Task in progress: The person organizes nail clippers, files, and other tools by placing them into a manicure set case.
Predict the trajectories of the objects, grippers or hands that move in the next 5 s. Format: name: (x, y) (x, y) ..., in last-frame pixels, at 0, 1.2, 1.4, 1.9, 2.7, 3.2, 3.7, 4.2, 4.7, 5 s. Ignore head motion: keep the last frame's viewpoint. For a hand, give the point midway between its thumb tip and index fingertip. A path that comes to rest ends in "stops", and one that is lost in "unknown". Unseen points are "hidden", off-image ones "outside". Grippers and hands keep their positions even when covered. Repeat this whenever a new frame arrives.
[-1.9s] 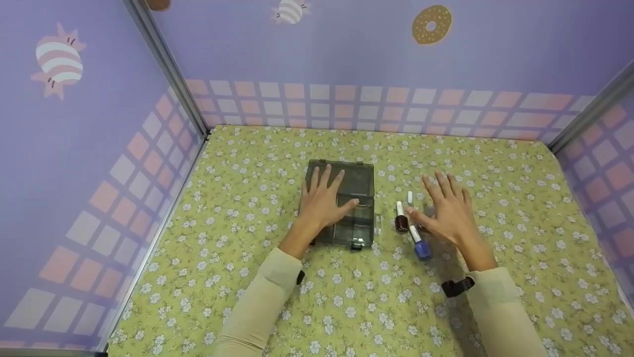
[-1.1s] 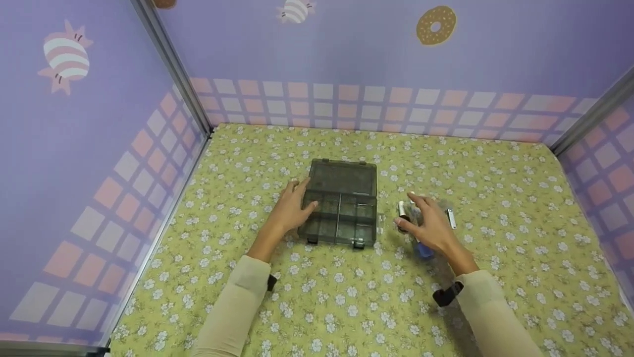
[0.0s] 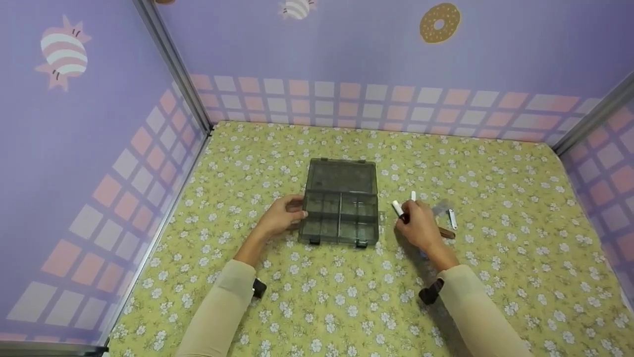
dark red nail polish bottle with white cap: (401, 213) (395, 198) (385, 196) (353, 195) (323, 202) (323, 202) (324, 211) stops
right hand: (397, 211) (389, 196) (378, 194) (349, 193) (319, 200) (319, 199) (323, 202) (362, 210) (408, 222) (418, 232)

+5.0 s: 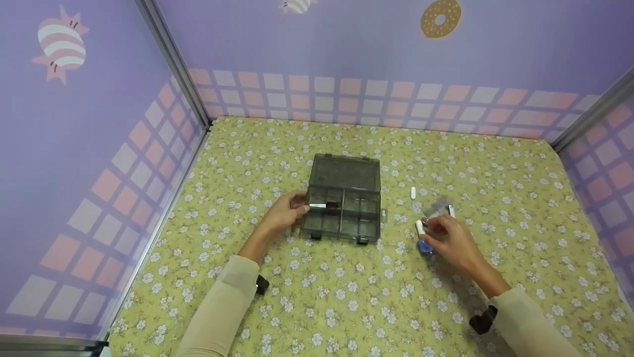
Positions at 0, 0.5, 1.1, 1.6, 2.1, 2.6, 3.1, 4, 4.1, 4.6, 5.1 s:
blue nail polish bottle with white cap: (423, 240) (423, 237) (422, 237) (421, 234) (400, 209) (366, 189) (335, 181) (327, 190) (327, 191) (325, 194) (327, 197)
right hand: (418, 227) (416, 235) (415, 240) (419, 234) (398, 209) (364, 187) (333, 180) (326, 188) (325, 189) (325, 187) (340, 190)

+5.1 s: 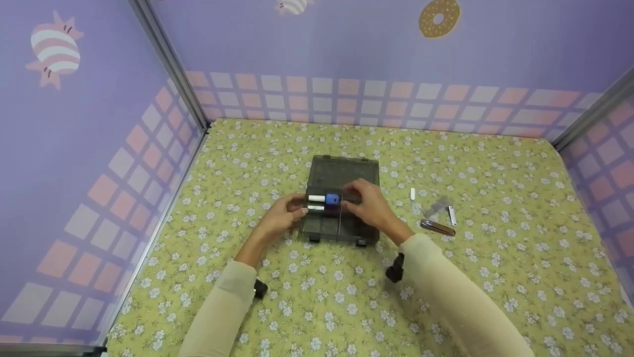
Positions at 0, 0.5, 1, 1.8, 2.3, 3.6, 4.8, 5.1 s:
large brown nail clipper: (438, 227) hidden hidden (431, 226) (431, 224) (365, 199) (355, 208) (358, 209)
right hand: (339, 192) (381, 199) (417, 210) (430, 223) (426, 223) (360, 196) (354, 201) (373, 201)

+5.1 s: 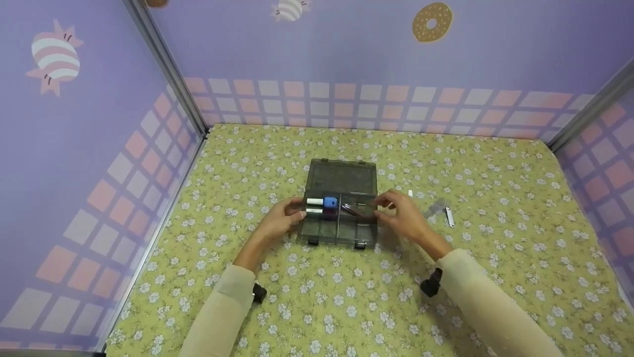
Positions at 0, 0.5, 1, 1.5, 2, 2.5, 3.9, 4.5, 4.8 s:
small silver nail clipper: (449, 217) (448, 216) (448, 215) (448, 214) (446, 213) (449, 213) (399, 205) (370, 196) (360, 198)
right hand: (370, 203) (414, 203) (440, 211) (445, 211) (442, 211) (444, 212) (395, 203) (367, 194) (357, 195)

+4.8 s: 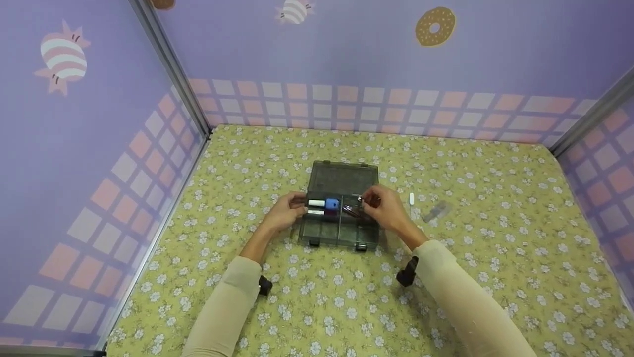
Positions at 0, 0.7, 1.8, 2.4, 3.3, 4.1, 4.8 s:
nail file with white handle: (411, 201) (411, 201) (412, 199) (405, 201) (398, 206) (397, 204) (366, 208)
right hand: (359, 197) (366, 195) (411, 193) (401, 198) (400, 205) (398, 203) (368, 204)

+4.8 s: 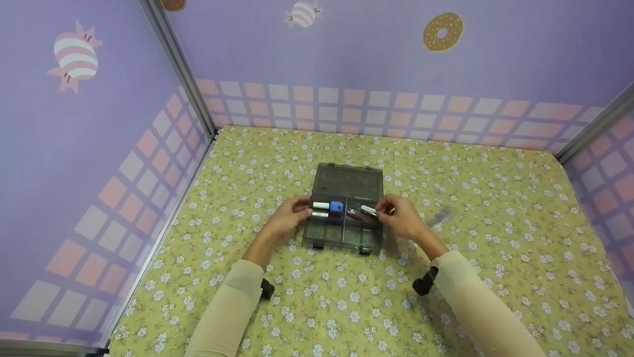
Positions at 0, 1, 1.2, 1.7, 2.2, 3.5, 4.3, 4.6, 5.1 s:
nail file with white handle: (371, 211) (331, 222) (325, 222) (318, 222) (317, 227) (320, 232) stops
right hand: (373, 208) (333, 218) (328, 218) (322, 219) (319, 222) (390, 204) (430, 203) (436, 203) (435, 207)

